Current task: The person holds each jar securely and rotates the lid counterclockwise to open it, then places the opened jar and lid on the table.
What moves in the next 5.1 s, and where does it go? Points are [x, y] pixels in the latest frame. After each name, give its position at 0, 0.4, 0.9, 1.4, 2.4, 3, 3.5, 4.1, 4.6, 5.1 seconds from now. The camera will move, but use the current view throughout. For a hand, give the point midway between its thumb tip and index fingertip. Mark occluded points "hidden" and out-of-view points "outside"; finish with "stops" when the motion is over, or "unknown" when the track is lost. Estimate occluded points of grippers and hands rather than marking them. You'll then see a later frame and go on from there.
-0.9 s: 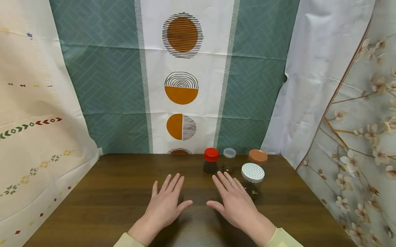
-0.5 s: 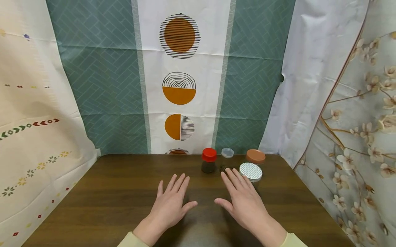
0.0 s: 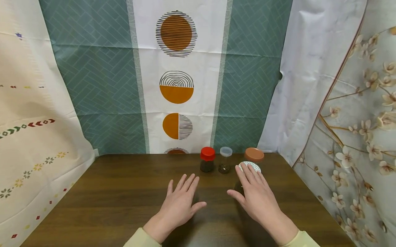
clear wide jar: [244, 183] [244, 183] [244, 183] [244, 183] [219, 190] [201, 189] [191, 191] [182, 188] [180, 184] [182, 186]
white patterned jar lid: [250, 169] [250, 169] [250, 169] [250, 169] [224, 175] [207, 175] [201, 176] [196, 178] stops
left hand: [200, 191] [206, 192] stops
right hand: [230, 180] [238, 176] [239, 175] [240, 172] [217, 176] [201, 175] [195, 174] [190, 174] [188, 174] [187, 177]

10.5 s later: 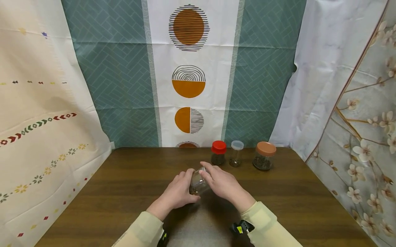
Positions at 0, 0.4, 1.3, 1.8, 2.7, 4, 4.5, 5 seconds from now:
right hand: [198, 169] [200, 168] [198, 170] [199, 172] [200, 176] [201, 172] [201, 174] [202, 177]

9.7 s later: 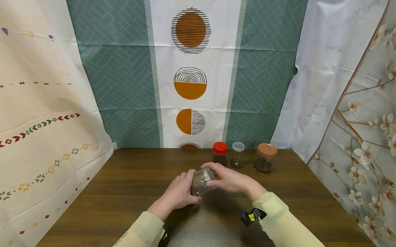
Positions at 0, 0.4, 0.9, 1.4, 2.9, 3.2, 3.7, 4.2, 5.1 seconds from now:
right hand: [202, 176] [202, 176] [202, 168] [201, 173] [200, 176] [202, 167] [201, 172] [201, 173] [201, 176]

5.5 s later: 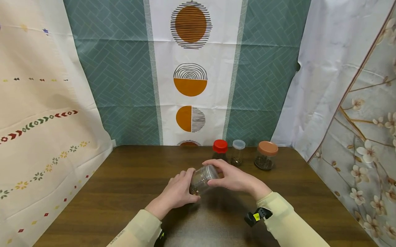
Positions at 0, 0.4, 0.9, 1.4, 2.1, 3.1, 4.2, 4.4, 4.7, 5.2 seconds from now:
clear wide jar: [199, 180] [198, 178] [193, 176] [185, 170] [175, 164] [163, 159] [159, 157] stops
white patterned jar lid: [212, 174] [214, 172] [213, 171] [212, 169] [201, 167] [189, 162] [183, 162] stops
left hand: [196, 185] [195, 185] [191, 181] [181, 176] [171, 168] [160, 161] [157, 159] stops
right hand: [203, 174] [205, 172] [205, 171] [203, 169] [194, 167] [183, 162] [177, 163] stops

